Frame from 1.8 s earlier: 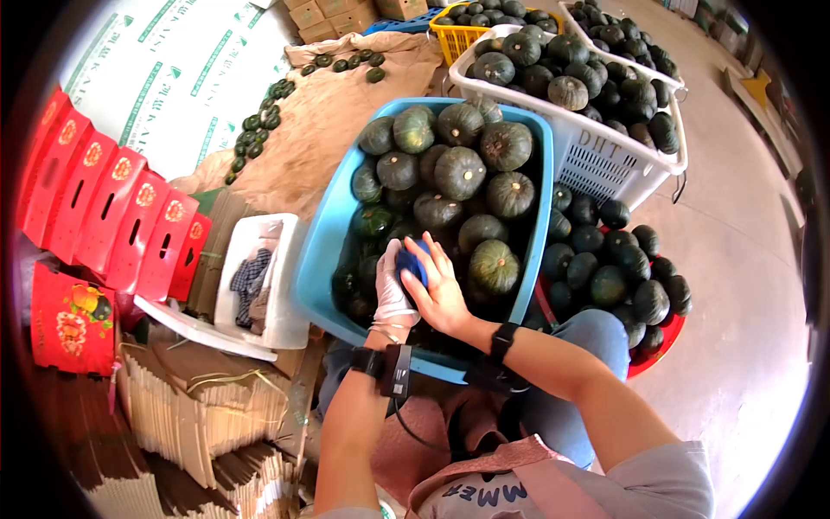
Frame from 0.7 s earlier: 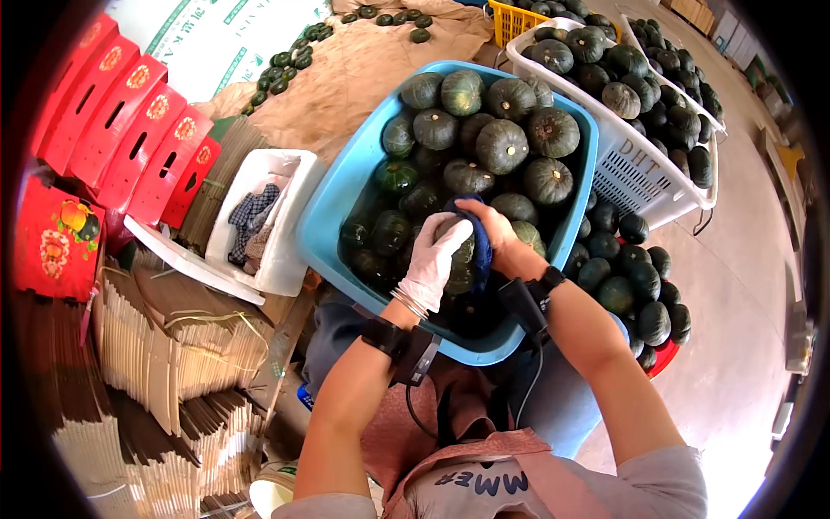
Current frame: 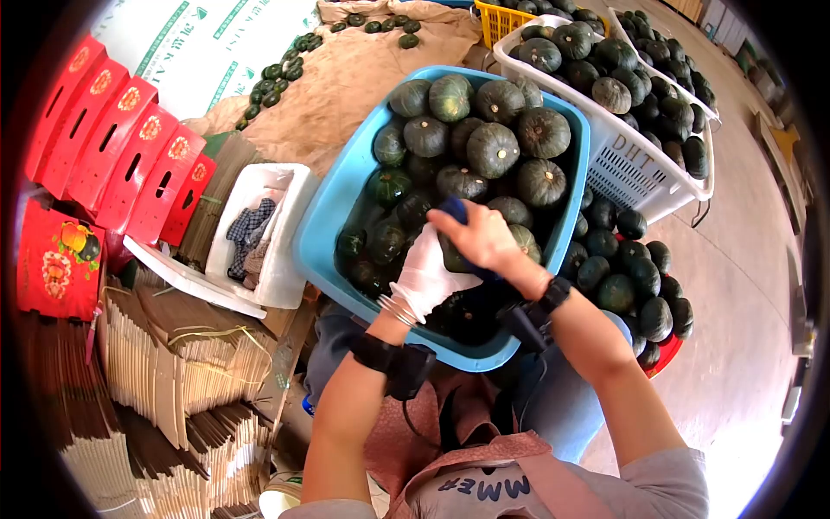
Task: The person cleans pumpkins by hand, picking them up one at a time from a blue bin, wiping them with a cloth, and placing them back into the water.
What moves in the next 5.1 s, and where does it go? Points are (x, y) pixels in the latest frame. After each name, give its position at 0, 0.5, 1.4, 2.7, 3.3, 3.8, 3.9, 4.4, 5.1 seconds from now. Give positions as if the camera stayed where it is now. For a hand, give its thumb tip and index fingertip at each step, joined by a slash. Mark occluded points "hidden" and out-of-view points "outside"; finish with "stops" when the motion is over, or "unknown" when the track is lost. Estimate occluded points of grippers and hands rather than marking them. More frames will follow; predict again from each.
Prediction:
blue cloth: (455, 211) (469, 239) (499, 222) (468, 275) (496, 287) (472, 228) (461, 230) (445, 218) (487, 256)
dark green pumpkin: (456, 247) (433, 215) (462, 211) (367, 189) (368, 68) hidden hidden hidden hidden
light green mottled pumpkin: (521, 244) (521, 244) (521, 244) (521, 244) (522, 233) (458, 269) (438, 265) (459, 264) (457, 244)
left hand: (477, 272)/(453, 221) (424, 203)/(419, 193) (443, 204)/(437, 201) (324, 163)/(355, 169) (531, 242)/(494, 224) (433, 231)/(438, 226) (424, 219)/(430, 222) (439, 216)/(457, 225) (454, 222)/(449, 206)
right hand: (431, 216)/(455, 215) (468, 205)/(448, 197) (500, 180)/(483, 177) (456, 292)/(461, 273) (496, 268)/(474, 277) (462, 214)/(456, 225) (449, 231)/(455, 226) (455, 198)/(443, 215) (477, 200)/(445, 218)

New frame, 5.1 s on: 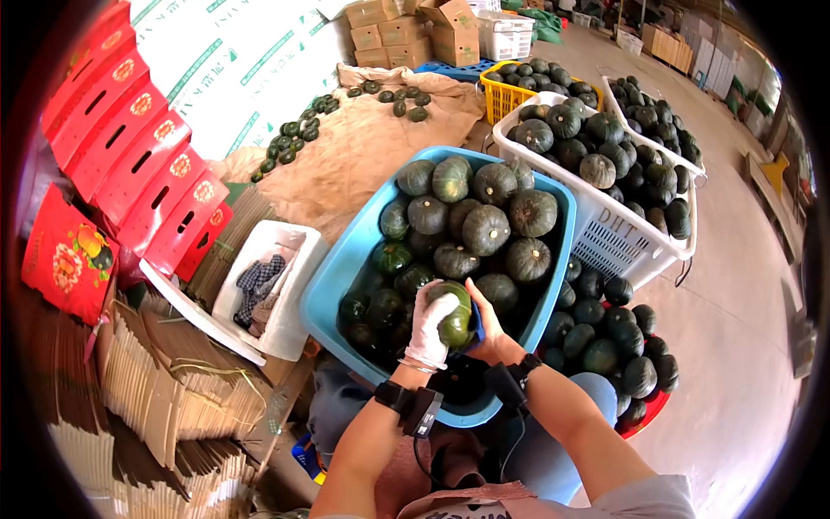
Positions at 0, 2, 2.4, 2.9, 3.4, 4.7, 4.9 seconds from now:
blue cloth: (475, 324) (449, 355) (474, 355) (475, 315) (463, 305) (489, 329) (484, 319)
light green mottled pumpkin: (449, 314) (377, 244) (364, 189) hidden hidden hidden hidden
dark green pumpkin: hidden (453, 305) (452, 305) (456, 313) (448, 320) (466, 319) (457, 312)
left hand: (447, 294)/(443, 280) (377, 247)/(392, 249) (462, 318)/(427, 286) (438, 303)/(446, 286) (431, 290)/(431, 291) (433, 279)/(442, 275) (465, 298)/(453, 289)
right hand: (468, 275)/(439, 291) (437, 373)/(454, 359) (465, 344)/(465, 343) (495, 292)/(469, 291) (444, 320)/(455, 301) (487, 279)/(456, 287) (488, 274)/(468, 280)

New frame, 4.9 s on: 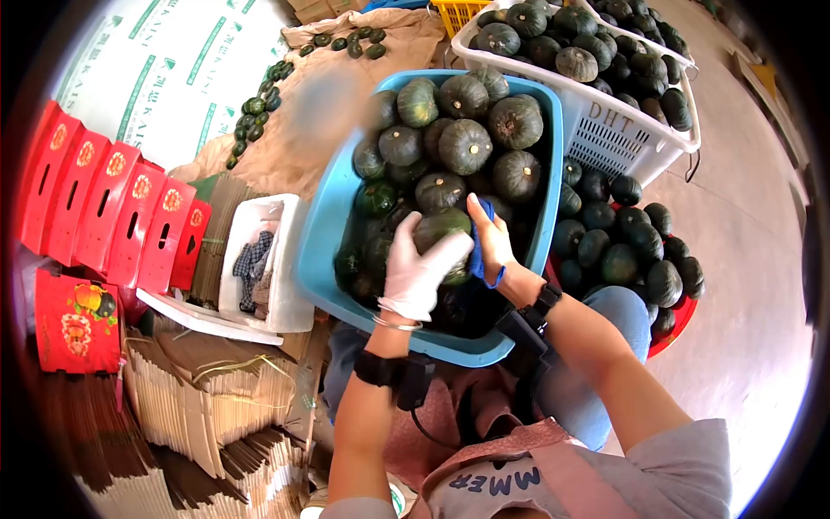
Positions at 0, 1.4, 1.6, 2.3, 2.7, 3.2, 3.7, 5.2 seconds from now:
blue cloth: (480, 244) (461, 289) (449, 294) (428, 241) (406, 231) (417, 243) (434, 215) (443, 252)
dark green pumpkin: (444, 243) (436, 235) (371, 209) hidden hidden hidden hidden hidden
left hand: (449, 226)/(436, 217) (442, 250)/(418, 223) (372, 211)/(371, 203) (397, 230)/(386, 225) (371, 220)/(391, 226) (383, 228)/(393, 225) (418, 217)/(404, 214) (393, 211)/(393, 213)
right hand: (472, 192)/(453, 204) (466, 231)/(436, 247) (437, 269)/(450, 283) (411, 216)/(423, 230) (382, 242)/(400, 235) (404, 242)/(415, 246) (433, 201)/(419, 214) (429, 242)/(445, 238)

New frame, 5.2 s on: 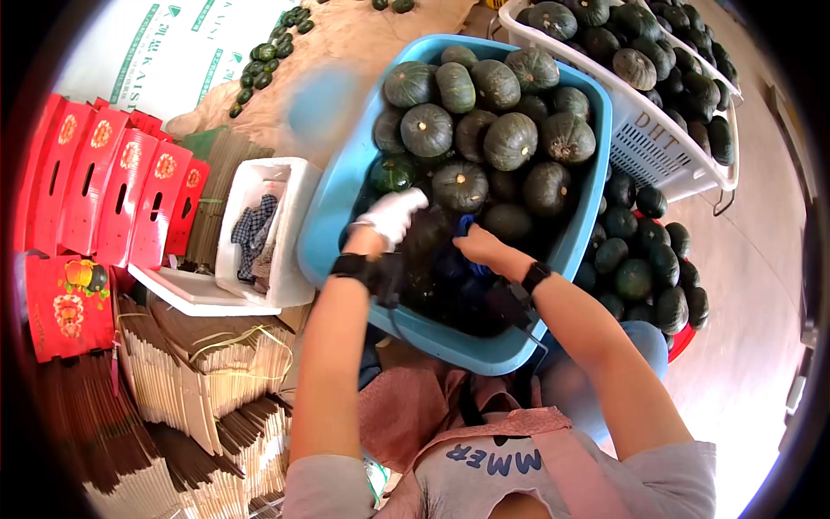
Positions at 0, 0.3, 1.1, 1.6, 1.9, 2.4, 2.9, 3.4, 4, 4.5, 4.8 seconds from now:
blue cloth: (464, 244) (469, 247) (440, 206) (426, 211) (470, 237) (453, 243) (459, 231) (451, 231) (438, 243) (449, 220) (479, 205)
olive green pumpkin: hidden (440, 234) (415, 252) (429, 259) (431, 237) (421, 235) (425, 231) (376, 218) (404, 249) (419, 222) (423, 217)
left hand: (417, 196)/(414, 195) (451, 228)/(439, 223) (399, 231)/(418, 224) (406, 220)/(437, 221) (384, 212)/(436, 210) (389, 211)/(425, 203) (401, 209)/(428, 201) (327, 210)/(363, 193) (417, 259)/(417, 244) (423, 267)/(401, 228) (421, 266)/(364, 219)
right hand: (451, 233)/(467, 227) (466, 211)/(475, 228) (437, 199)/(431, 208) (425, 226)/(430, 204) (465, 212)/(445, 216) (455, 270)/(454, 245) (455, 234)/(465, 230) (446, 261)/(446, 251) (439, 240)/(444, 208) (424, 199)/(420, 191) (456, 173)/(436, 180)

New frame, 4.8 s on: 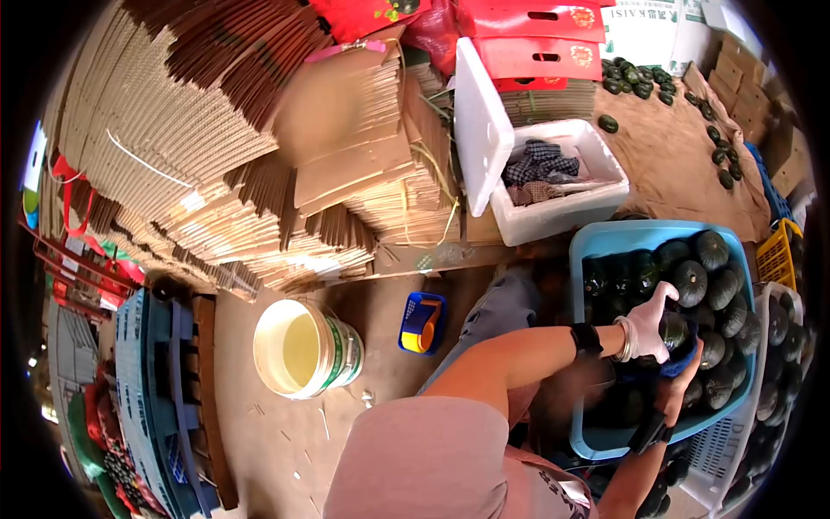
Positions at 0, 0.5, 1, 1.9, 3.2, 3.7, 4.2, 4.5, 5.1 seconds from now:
blue cloth: (677, 359) (665, 387) (649, 386) (621, 370) (643, 357) (655, 355) (667, 360) (656, 392) (673, 388)
olive green pumpkin: (669, 330) (666, 357) (662, 351) hidden hidden hidden hidden hidden hidden
ribbed green pumpkin: (662, 328) (662, 328) (662, 328) (659, 330) hidden hidden (651, 338) (651, 357) (659, 365)
left hand: (659, 354)/(672, 295) (681, 335)/(665, 324) (674, 366)/(670, 325) (680, 336)/(656, 311) (681, 337)/(676, 362) (673, 331)/(663, 356) (673, 348)/(672, 323) (666, 365)/(676, 336) (669, 395)/(692, 339)
right hand: (693, 332)/(680, 319) (690, 363)/(677, 342) (675, 379)/(668, 353) (633, 356)/(627, 357) (672, 341)/(661, 336) (655, 358)/(642, 355) (675, 356)/(655, 350) (687, 379)/(675, 361) (697, 374)/(685, 358)

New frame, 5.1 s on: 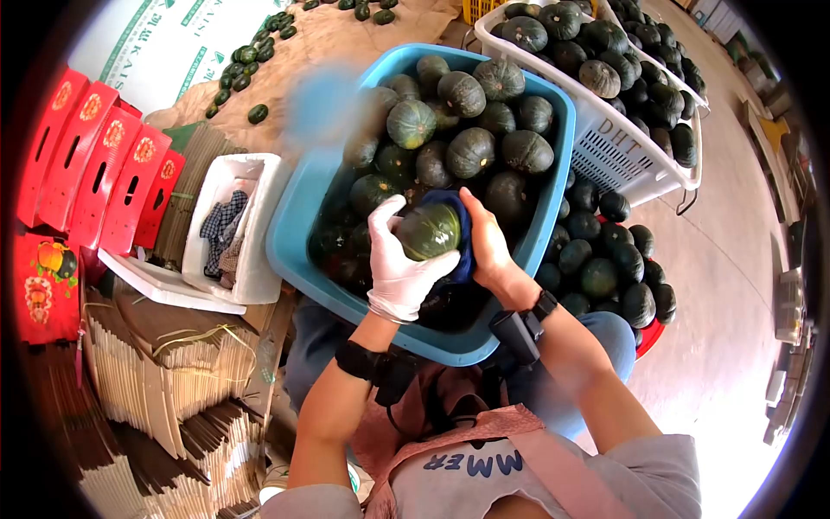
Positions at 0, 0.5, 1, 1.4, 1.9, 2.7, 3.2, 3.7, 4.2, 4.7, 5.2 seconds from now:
blue cloth: (456, 234) (435, 223) (447, 221) (438, 248) (462, 242) (440, 287) (421, 246) (445, 216) (439, 236) (440, 234) (471, 242)
ribbed green pumpkin: (428, 232) (427, 249) (409, 229) (414, 244) (428, 246) (384, 226) hidden hidden hidden hidden hidden
dark green pumpkin: hidden hidden hidden hidden hidden hidden (386, 204) (405, 221) (424, 240) (414, 253) (439, 230)
left hand: (455, 249)/(399, 194) (452, 258)/(410, 199) (372, 210)/(381, 180) (416, 222)/(411, 202) (448, 243)/(436, 223) (363, 206)/(369, 201) (395, 193)/(364, 190) (382, 181)/(404, 191) (441, 228)/(431, 204) (406, 201)/(413, 203) (423, 219)/(430, 202)
right hand: (461, 192)/(432, 201) (437, 223)/(427, 227) (449, 201)/(437, 207) (440, 212)/(428, 216) (461, 197)/(445, 209) (442, 248)/(431, 265) (407, 229)/(420, 231) (433, 222)/(426, 214) (439, 201)/(427, 207) (432, 236)/(433, 222) (473, 190)/(446, 199)

